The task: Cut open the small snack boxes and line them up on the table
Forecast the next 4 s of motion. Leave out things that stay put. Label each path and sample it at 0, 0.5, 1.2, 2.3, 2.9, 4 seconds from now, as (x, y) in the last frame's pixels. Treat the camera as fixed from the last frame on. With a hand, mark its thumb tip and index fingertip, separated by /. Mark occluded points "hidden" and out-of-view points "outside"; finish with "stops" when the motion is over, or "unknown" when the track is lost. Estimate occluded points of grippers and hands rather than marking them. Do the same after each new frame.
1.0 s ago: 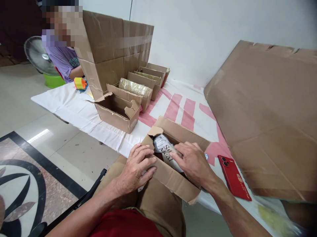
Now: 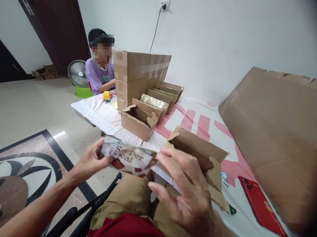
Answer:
white Super Meal snack pouch: (129, 157) (129, 139) (135, 133) (137, 131) (135, 132) (134, 130)
left hand: (117, 160)/(116, 148) (120, 138)/(121, 130) (127, 140)/(124, 130) (135, 137)/(130, 126) (132, 137)/(126, 128) (134, 139)/(128, 128)
right hand: (154, 180)/(153, 161) (135, 147)/(137, 146) (141, 143)/(144, 140) (144, 143)/(147, 136) (142, 144)/(144, 138) (145, 144)/(144, 137)

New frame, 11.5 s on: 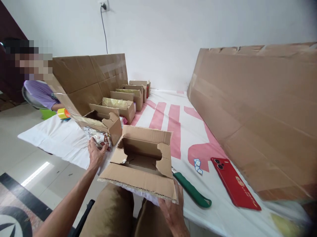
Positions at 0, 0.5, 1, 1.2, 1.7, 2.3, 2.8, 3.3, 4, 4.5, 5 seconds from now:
open cardboard snack box with wide torn flaps: (142, 161) (141, 162) (142, 159) (146, 160) (118, 157) (83, 154) (86, 144) (83, 147) (88, 143) (88, 143) (83, 144)
left hand: (106, 145)/(94, 138) (110, 143)/(99, 136) (106, 156)/(95, 144) (112, 175)/(107, 153) unknown

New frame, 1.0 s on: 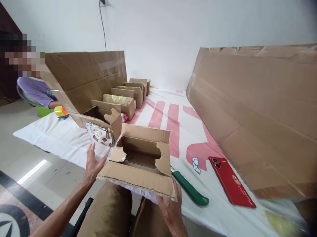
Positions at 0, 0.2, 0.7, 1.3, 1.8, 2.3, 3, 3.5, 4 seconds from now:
open cardboard snack box with wide torn flaps: (141, 158) (145, 159) (117, 156) (82, 152) (85, 143) (82, 146) (86, 141) (86, 142) (82, 142)
left hand: (105, 155)/(94, 143) (111, 173)/(106, 152) unknown

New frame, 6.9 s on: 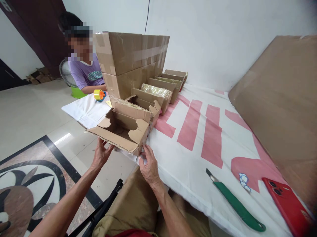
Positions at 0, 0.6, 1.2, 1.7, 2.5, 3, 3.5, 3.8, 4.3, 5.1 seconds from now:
open cardboard snack box with wide torn flaps: (123, 130) (122, 129) (125, 129) (130, 129) (130, 127) (130, 126) (124, 128) (123, 130) (124, 133) (124, 133)
taped snack box with peeled corrugated top: hidden hidden (88, 104) (88, 104) (95, 106) (86, 110) (63, 122) (62, 152) outside outside
left hand: (114, 143)/(108, 136) (117, 145)/(108, 136) (121, 147)/(116, 140) (86, 127)/(84, 124) (89, 104)/(86, 105) (79, 110)/(76, 113) (47, 127)/(45, 128) (39, 148)/(36, 152) (93, 169)/(90, 173) (149, 176)/(142, 178)
right hand: (141, 157)/(141, 145) (141, 158)/(139, 147) (142, 157)/(142, 147) (144, 155)/(143, 146) (145, 154)/(144, 145) (144, 153)/(144, 145) (141, 157)/(144, 145) (138, 155)/(143, 144) (148, 161)/(148, 149) (234, 229)/(204, 202)

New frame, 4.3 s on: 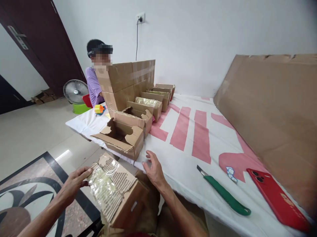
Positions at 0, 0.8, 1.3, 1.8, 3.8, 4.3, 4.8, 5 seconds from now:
open cardboard snack box with wide torn flaps: (121, 137) (121, 137) (121, 137) (121, 137) (135, 127) (139, 122) (142, 118) (142, 118)
taped snack box with peeled corrugated top: (116, 191) (184, 212) (186, 163) (184, 158) (180, 160) (180, 160) stops
open cardboard snack box with short torn flaps: (137, 117) (137, 117) (137, 117) (137, 117) (137, 117) (145, 109) (151, 103) (151, 103)
left hand: (96, 168)/(93, 175) (142, 167)/(137, 173) (151, 153)/(148, 154) (157, 160)/(151, 153) (139, 143)/(128, 134) unknown
right hand: (144, 163)/(144, 151) (214, 206)/(192, 190) (213, 167)/(202, 160) (204, 179)/(196, 168) (204, 180)/(199, 170) (204, 180)/(199, 171) (204, 181)/(200, 175) (202, 182)/(199, 175)

